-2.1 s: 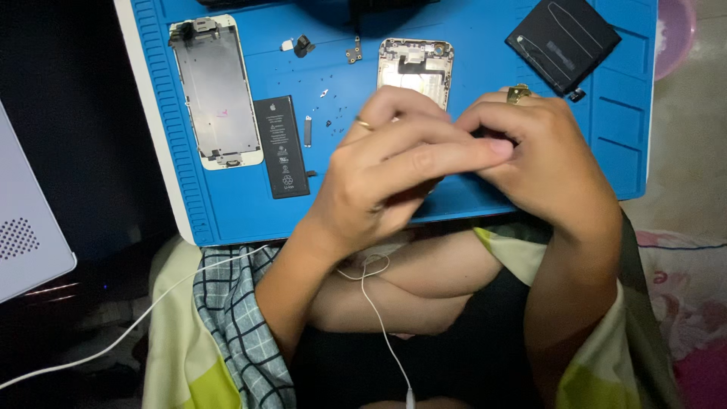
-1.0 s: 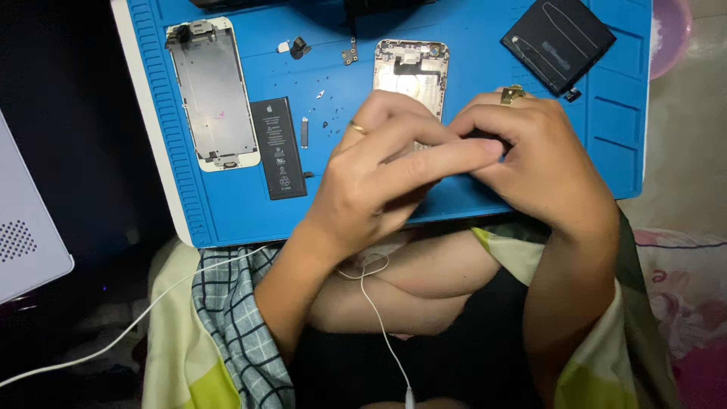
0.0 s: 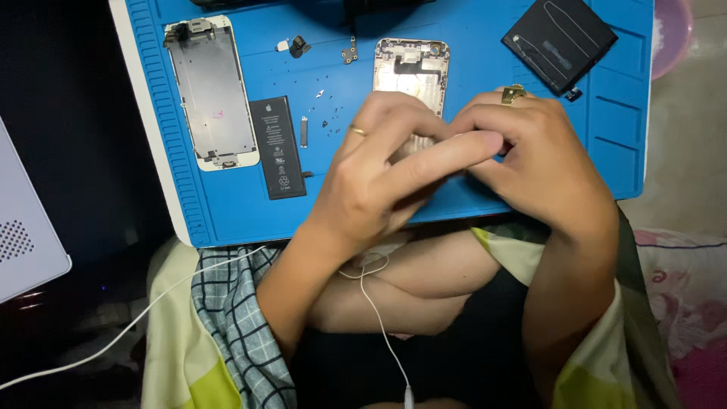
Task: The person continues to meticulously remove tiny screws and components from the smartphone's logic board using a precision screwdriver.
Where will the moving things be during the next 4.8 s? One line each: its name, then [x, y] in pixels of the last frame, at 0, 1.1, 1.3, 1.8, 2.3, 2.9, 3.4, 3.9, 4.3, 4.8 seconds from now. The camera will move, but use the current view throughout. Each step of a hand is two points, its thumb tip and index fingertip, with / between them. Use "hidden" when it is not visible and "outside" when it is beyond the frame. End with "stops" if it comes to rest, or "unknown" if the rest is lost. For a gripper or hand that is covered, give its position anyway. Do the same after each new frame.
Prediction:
gold precision screwdriver: hidden hidden hidden hidden [264, 68] [246, 86] [262, 88] [323, 103] [333, 120] [354, 139]
small dark metal strip component: [303, 133] [303, 133] [303, 133] [303, 133] hidden hidden [310, 129] [397, 161] [398, 164] [397, 169]
left hand: [451, 156]/[487, 138] [456, 149]/[502, 153] [450, 164]/[505, 157] [446, 149]/[505, 151] [298, 121]/[316, 71] [306, 126]/[279, 123] [318, 127]/[297, 129] [391, 161]/[381, 156] [397, 165]/[401, 140] [384, 167]/[371, 163]
right hand: [460, 141]/[449, 149] [476, 144]/[450, 149] [483, 141]/[449, 152] [473, 142]/[451, 153] [435, 152]/[440, 149] [439, 124]/[442, 133] [424, 135]/[426, 142] [388, 170]/[390, 153] [399, 168]/[409, 168] [423, 157]/[413, 156]

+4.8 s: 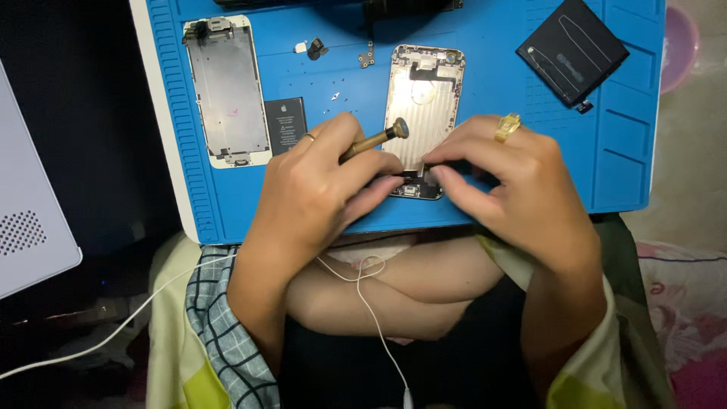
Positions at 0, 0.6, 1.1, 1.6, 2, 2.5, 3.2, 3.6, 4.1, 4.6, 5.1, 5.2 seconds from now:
gold precision screwdriver: [368, 143] [365, 142] [364, 139] [321, 108] [307, 99] [263, 91] [248, 80] [255, 80] [254, 86] [320, 120] [327, 119] [327, 119]
small dark metal strip component: [410, 174] [401, 177] [399, 176] [396, 177] [395, 177] [394, 177] [395, 177] [394, 177] [394, 177] hidden hidden hidden
left hand: [396, 172]/[383, 167] [391, 180]/[382, 171] [387, 184]/[385, 168] [359, 139]/[368, 130] [324, 129]/[360, 106] [284, 124]/[316, 80] [262, 77]/[162, 21] [271, 80]/[199, 23] [273, 80]/[187, 25] [345, 118]/[270, 55] [357, 120]/[283, 59] [358, 121]/[286, 57]
right hand: [436, 164]/[426, 162] [422, 168]/[416, 168] [418, 170]/[415, 167] [399, 173]/[411, 174] [402, 173]/[418, 178] [399, 174]/[426, 185] [407, 175]/[424, 182] [405, 174]/[423, 185] [403, 173]/[419, 178] [383, 168]/[395, 154] [385, 164]/[397, 165] [384, 163]/[397, 167]

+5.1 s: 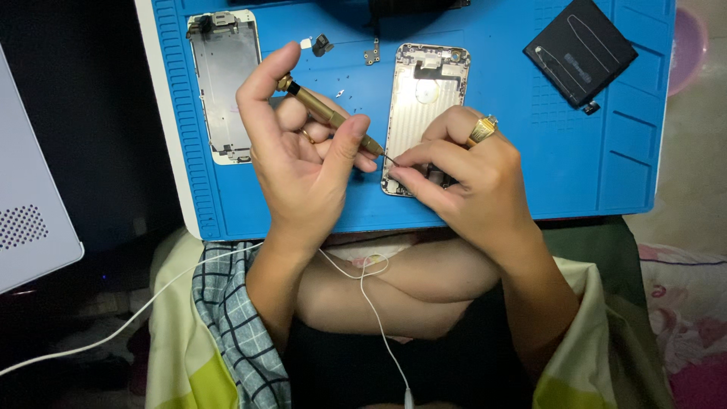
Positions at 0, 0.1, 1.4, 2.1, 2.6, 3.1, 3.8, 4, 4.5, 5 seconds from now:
gold precision screwdriver: [332, 117] [332, 117] [334, 118] [333, 119] [336, 120] [339, 124] [337, 123] [337, 123] [336, 135] [361, 148]
left hand: [362, 118]/[289, 55] [364, 119]/[292, 54] [364, 120]/[292, 55] [362, 121]/[289, 55] [366, 125]/[292, 57] [364, 128]/[294, 60] [361, 127]/[296, 59] [360, 127]/[292, 59] [363, 145]/[308, 96] [381, 157]/[351, 124]

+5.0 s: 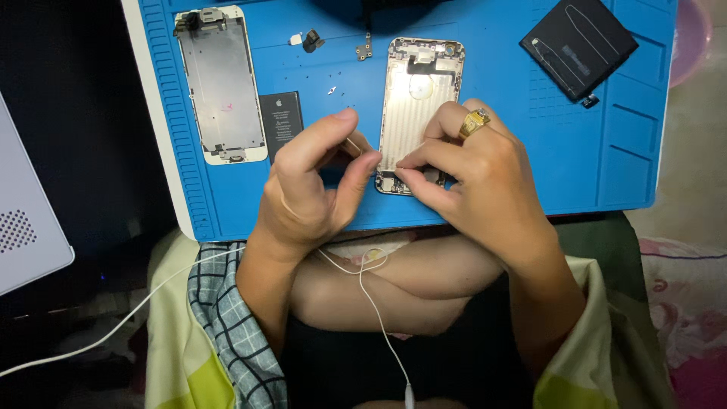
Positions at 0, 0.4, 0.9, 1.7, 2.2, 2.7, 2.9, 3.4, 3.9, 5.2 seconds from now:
gold precision screwdriver: [353, 145] [362, 148] hidden hidden hidden hidden hidden [341, 132] [354, 132] [368, 129]
left hand: [375, 155]/[342, 122] [378, 158]/[352, 126] [375, 178]/[394, 175] [393, 185]/[399, 181] [384, 180]/[403, 178] [386, 179]/[401, 172] [375, 173]/[402, 175] [362, 142]/[309, 85] [372, 137]/[333, 85] [387, 170]/[401, 158]
right hand: [398, 160]/[407, 167] [399, 160]/[410, 164] [399, 160]/[407, 165] [399, 160]/[408, 167] [399, 163]/[413, 166] [396, 162]/[410, 168] [399, 161]/[413, 168] [416, 142]/[425, 147] [409, 170]/[406, 168] [415, 156]/[418, 156]

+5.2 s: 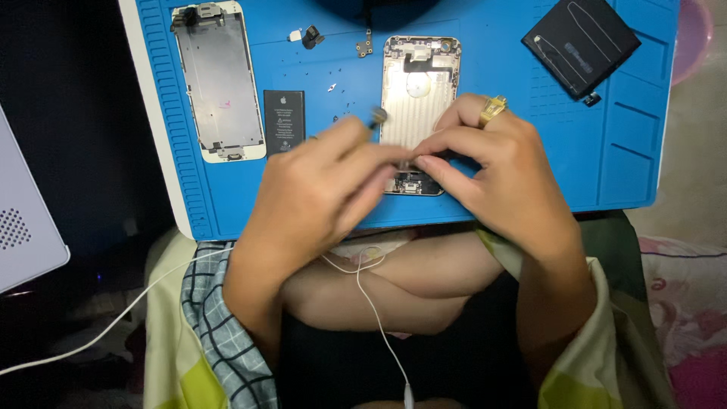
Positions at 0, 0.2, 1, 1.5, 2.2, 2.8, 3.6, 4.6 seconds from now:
gold precision screwdriver: [369, 127] [305, 118] [350, 143] [350, 142] [352, 140] [377, 161] hidden hidden
left hand: [388, 168]/[402, 156] [333, 133]/[336, 69] [375, 145]/[329, 90] [374, 144]/[327, 92] [378, 145]/[333, 88] [400, 171]/[380, 127] [414, 182]/[452, 177] [407, 184]/[456, 178]
right hand: [416, 155]/[419, 154] [406, 157]/[410, 154] [399, 161]/[410, 156] [400, 159]/[409, 160] [397, 159]/[409, 159] [425, 152]/[413, 151] [432, 144]/[417, 153] [446, 133]/[419, 138]

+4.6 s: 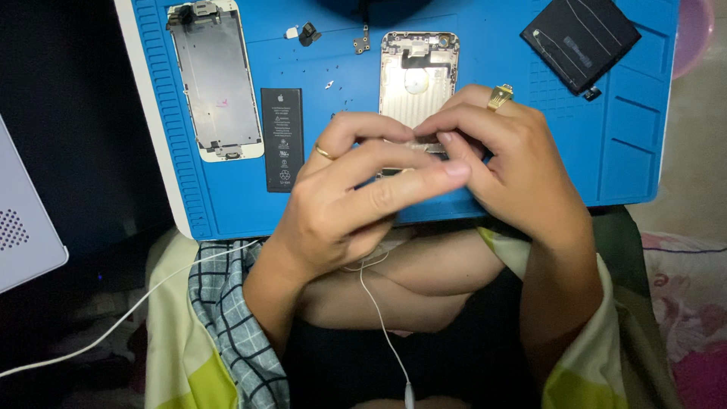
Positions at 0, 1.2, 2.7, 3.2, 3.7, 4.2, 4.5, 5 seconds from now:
gold precision screwdriver: hidden hidden hidden [387, 136] [335, 122] [270, 105] [259, 82] [271, 82]
left hand: [404, 180]/[454, 173] [416, 181]/[458, 164] [420, 174]/[457, 160] [380, 147]/[403, 160] [353, 137]/[332, 101] [305, 105]/[228, 48] [280, 78]/[199, 21] [281, 77]/[217, 20]
right hand: [445, 129]/[417, 134] [438, 147]/[418, 139] [438, 149]/[419, 134] [434, 143]/[420, 127] [410, 158]/[411, 151] [394, 191]/[407, 168] [391, 187]/[411, 162] [388, 175]/[412, 150]

